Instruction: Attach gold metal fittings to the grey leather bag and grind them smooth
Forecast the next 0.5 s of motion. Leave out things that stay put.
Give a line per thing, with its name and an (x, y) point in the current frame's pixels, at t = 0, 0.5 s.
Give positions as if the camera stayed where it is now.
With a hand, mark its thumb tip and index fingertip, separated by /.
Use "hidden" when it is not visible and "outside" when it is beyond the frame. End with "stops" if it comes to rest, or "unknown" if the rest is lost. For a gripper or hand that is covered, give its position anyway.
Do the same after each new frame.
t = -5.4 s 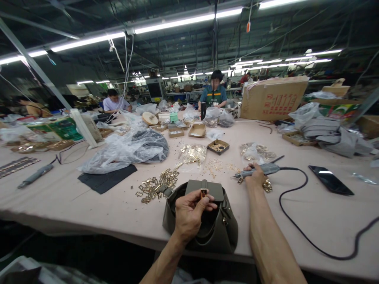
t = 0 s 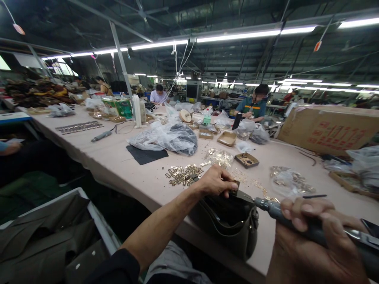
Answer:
grey corded rotary tool: (317, 230) (307, 233)
right hand: (322, 226)/(323, 230) (280, 212)/(283, 215)

